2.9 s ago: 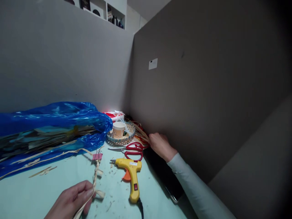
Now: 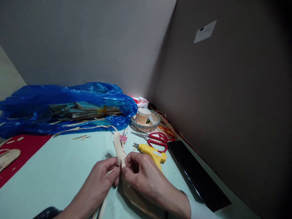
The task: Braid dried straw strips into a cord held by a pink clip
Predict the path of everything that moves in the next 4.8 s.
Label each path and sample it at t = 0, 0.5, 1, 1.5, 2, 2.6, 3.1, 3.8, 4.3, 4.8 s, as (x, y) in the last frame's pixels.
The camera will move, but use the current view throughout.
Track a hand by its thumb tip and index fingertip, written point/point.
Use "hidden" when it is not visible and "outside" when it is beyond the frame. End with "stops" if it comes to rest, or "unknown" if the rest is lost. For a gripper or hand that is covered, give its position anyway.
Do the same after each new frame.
braided straw cord: (117, 170) (122, 158) (121, 159) (119, 160) (121, 158) (122, 160) (122, 157) (121, 155) (122, 157) (123, 159)
pale straw strip: (121, 164) (122, 172) (120, 168) (168, 159) (124, 162) (129, 156) (128, 161) hidden hidden hidden
thin split straw strip: hidden (217, 129) (169, 126) stops
left hand: (122, 170)/(119, 177) (125, 167)/(121, 176) (127, 165)/(125, 168) (123, 158)/(120, 158) (125, 161)/(121, 162) (126, 162)/(124, 162) unknown
right hand: (127, 170)/(127, 173) (213, 116)/(214, 125) (119, 196)/(121, 196) (152, 131)/(150, 139) (126, 162)/(127, 169) (127, 164)/(125, 162) (124, 164)/(123, 168) (127, 178)/(138, 188) (129, 179)/(129, 171) (130, 186)/(126, 183)

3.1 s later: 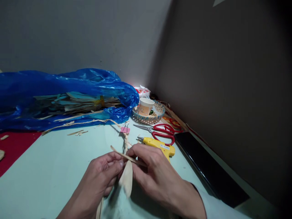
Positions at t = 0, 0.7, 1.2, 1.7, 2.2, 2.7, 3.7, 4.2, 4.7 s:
right hand: (129, 163)/(128, 167) (134, 180)/(149, 193) (135, 179)/(135, 170) (138, 187)/(132, 183) (128, 178)/(125, 182) (128, 174)/(123, 174) (126, 162)/(126, 175) (125, 162)/(127, 177) (128, 161)/(132, 175)

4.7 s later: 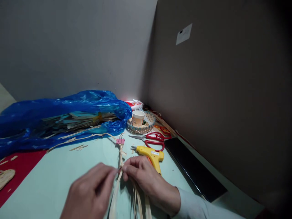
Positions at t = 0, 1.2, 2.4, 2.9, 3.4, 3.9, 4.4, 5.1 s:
right hand: (122, 168)/(124, 179) (120, 186)/(116, 186) (121, 172)/(123, 180) (122, 177)/(121, 182) (122, 173)/(124, 173) (124, 175)/(123, 178) (130, 178)/(136, 185) (120, 189)/(119, 191)

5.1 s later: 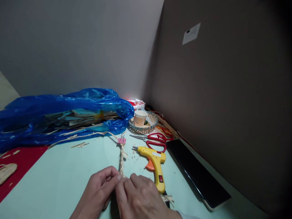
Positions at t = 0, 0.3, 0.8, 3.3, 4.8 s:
left hand: (126, 172)/(119, 185) (126, 174)/(119, 183) (127, 178)/(122, 185) (119, 181)/(117, 190) (128, 174)/(119, 189)
right hand: (121, 188)/(119, 190) (123, 187)/(124, 190) (121, 177)/(127, 189) (123, 176)/(123, 180) (132, 180)/(134, 186)

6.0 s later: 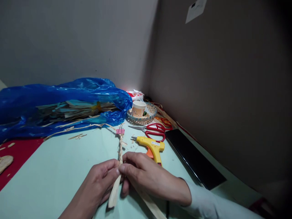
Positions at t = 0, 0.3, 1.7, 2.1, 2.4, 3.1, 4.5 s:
left hand: (130, 168)/(125, 178) (125, 171)/(121, 183) unknown
right hand: (122, 164)/(124, 174) (122, 168)/(126, 178) (117, 171)/(120, 177) (120, 170)/(123, 173) (121, 167)/(122, 174) (122, 170)/(122, 177) (121, 197)/(121, 204)

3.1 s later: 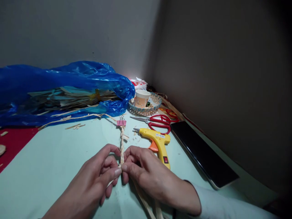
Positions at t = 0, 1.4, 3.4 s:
left hand: (125, 163)/(120, 159) (126, 166)/(121, 179) (130, 168)/(128, 168)
right hand: (123, 165)/(123, 172) (122, 192)/(122, 199) (126, 170)/(121, 175)

